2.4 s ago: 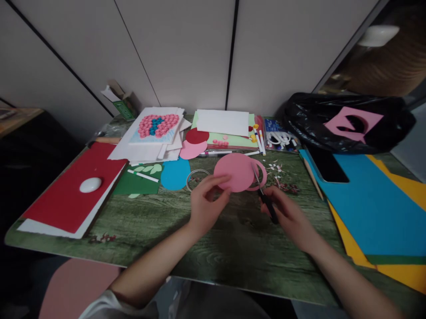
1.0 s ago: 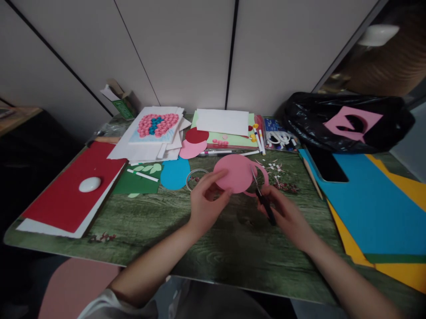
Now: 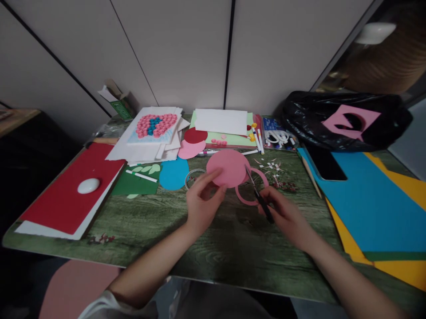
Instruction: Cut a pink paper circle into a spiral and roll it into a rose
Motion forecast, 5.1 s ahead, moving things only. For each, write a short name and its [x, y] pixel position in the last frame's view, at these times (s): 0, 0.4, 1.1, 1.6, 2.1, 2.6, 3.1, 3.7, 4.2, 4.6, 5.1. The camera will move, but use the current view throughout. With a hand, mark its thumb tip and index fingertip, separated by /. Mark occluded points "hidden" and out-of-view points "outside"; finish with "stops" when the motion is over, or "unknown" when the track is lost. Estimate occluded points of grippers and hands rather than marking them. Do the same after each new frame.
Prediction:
left hand: [225, 185]/[223, 171] [226, 186]/[222, 169] [229, 189]/[227, 174] [224, 185]/[226, 174] [227, 187]/[225, 172] [229, 189]/[230, 176] [225, 187]/[226, 174] [226, 187]/[226, 172] [228, 189]/[228, 174] [225, 187]/[228, 176] [226, 186]/[223, 171]

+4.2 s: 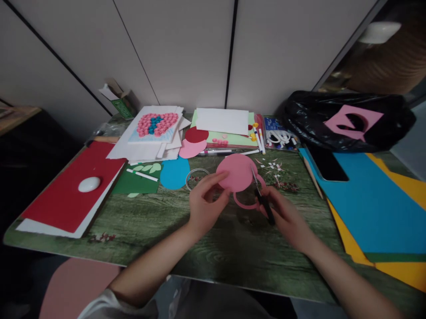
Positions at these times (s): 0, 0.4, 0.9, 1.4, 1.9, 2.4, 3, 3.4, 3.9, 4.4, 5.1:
left hand: [229, 189]/[230, 174] [227, 187]/[230, 175] [227, 186]/[225, 171] [231, 189]/[231, 174] [228, 186]/[230, 177] [228, 186]/[223, 171] [229, 188]/[228, 173] [227, 187]/[228, 176] [226, 185]/[222, 169] [227, 187]/[222, 170] [228, 188]/[230, 179]

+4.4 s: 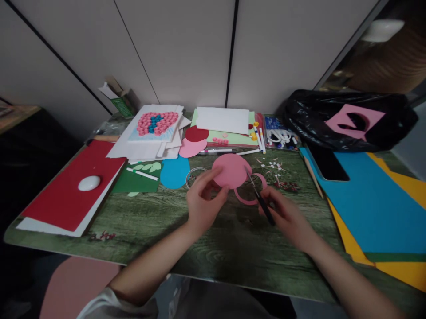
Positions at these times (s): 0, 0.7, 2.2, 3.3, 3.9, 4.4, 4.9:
left hand: [227, 186]/[223, 169] [228, 187]/[230, 179] [232, 190]/[231, 172] [229, 186]/[226, 170] [232, 188]/[232, 174] [228, 185]/[227, 171] [228, 186]/[225, 169]

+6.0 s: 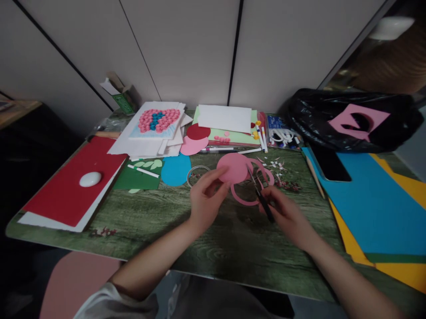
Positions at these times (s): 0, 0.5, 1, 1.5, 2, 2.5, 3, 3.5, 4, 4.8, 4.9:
left hand: [230, 183]/[228, 168] [229, 183]/[224, 164] [233, 187]/[230, 169] [230, 184]/[233, 176] [230, 183]/[229, 170] [234, 188]/[235, 174] [230, 184]/[234, 176] [230, 183]/[229, 169] [231, 186]/[234, 174] [229, 185]/[232, 171] [229, 185]/[231, 170]

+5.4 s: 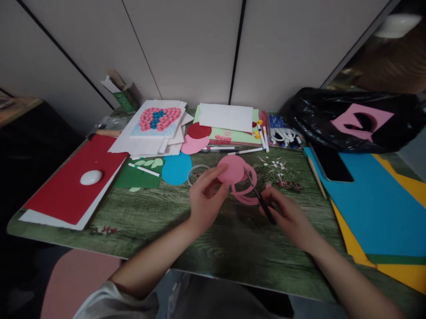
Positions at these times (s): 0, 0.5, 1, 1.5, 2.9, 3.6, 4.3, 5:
left hand: [230, 183]/[228, 166] [234, 187]/[231, 169] [234, 186]/[234, 173] [230, 183]/[234, 175] [231, 184]/[235, 174] [229, 183]/[227, 166] [234, 186]/[233, 169] [231, 183]/[233, 171]

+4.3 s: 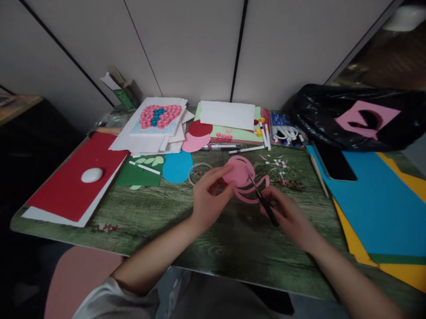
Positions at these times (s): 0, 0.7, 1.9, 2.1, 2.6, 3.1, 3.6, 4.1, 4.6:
left hand: [235, 184]/[235, 167] [232, 181]/[235, 169] [235, 184]/[239, 174] [234, 183]/[239, 175] [231, 180]/[236, 173] [233, 182]/[234, 169] [234, 182]/[236, 174] [233, 182]/[232, 169] [234, 183]/[234, 169]

